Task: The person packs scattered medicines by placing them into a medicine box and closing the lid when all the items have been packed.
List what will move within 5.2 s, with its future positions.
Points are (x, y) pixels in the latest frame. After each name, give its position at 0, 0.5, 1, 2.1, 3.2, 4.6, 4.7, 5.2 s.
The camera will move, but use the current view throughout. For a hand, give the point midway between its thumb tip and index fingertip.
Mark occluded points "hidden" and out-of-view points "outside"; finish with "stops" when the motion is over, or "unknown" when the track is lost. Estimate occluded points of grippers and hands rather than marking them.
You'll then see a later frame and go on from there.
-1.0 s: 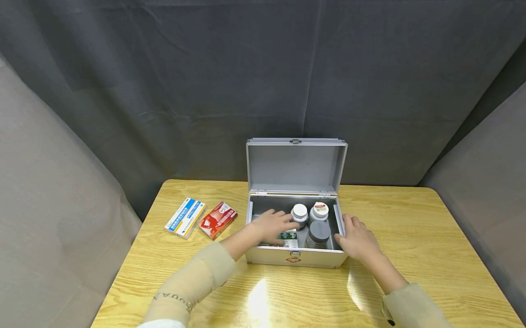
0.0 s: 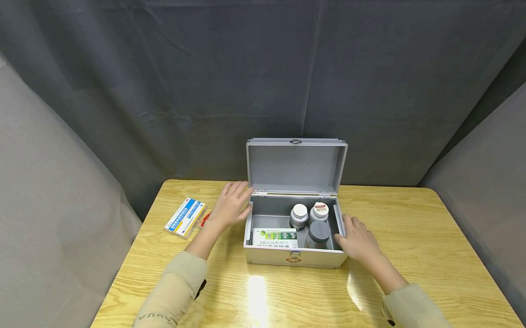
blue, white and yellow medicine carton: (185, 218) (185, 218) (185, 218) (186, 216) (187, 217) (209, 201) (212, 200) (228, 201)
left hand: (260, 196) (227, 192) (211, 198) (201, 210) (201, 211) (222, 201) (224, 201) (239, 201)

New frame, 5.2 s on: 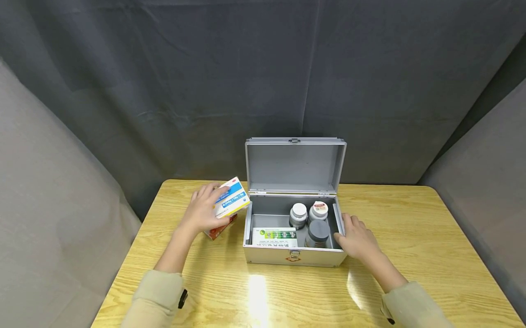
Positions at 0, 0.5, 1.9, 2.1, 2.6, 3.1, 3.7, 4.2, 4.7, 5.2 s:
blue, white and yellow medicine carton: (227, 200) (248, 202) (284, 217) (284, 221) (279, 227) (276, 230) (275, 234) stops
left hand: (238, 201) (259, 205) (295, 219) (295, 223) (290, 228) (286, 230) (286, 232) (289, 235) stops

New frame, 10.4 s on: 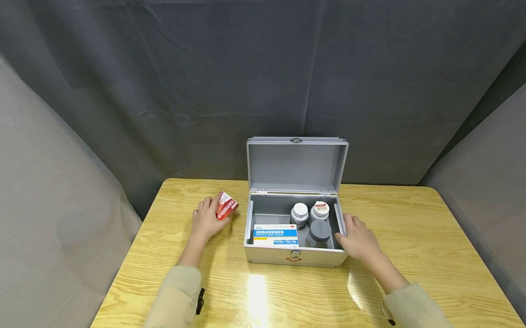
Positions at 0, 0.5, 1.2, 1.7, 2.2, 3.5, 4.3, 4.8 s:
red medicine carton: (220, 210) (223, 205) (239, 200) (259, 204) (275, 211) (279, 230) (278, 233) (278, 234)
left hand: (234, 204) (235, 200) (252, 197) (270, 203) (286, 211) (292, 228) (294, 234) (294, 234)

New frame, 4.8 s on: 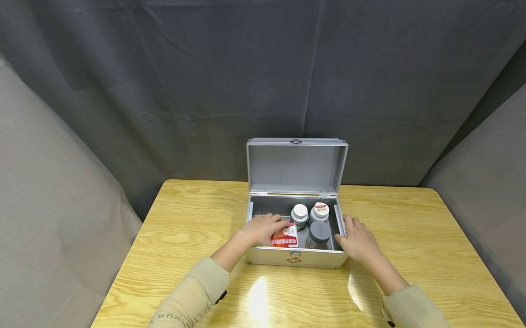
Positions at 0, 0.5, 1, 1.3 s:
left hand: (294, 235) (294, 234) (297, 217) unknown

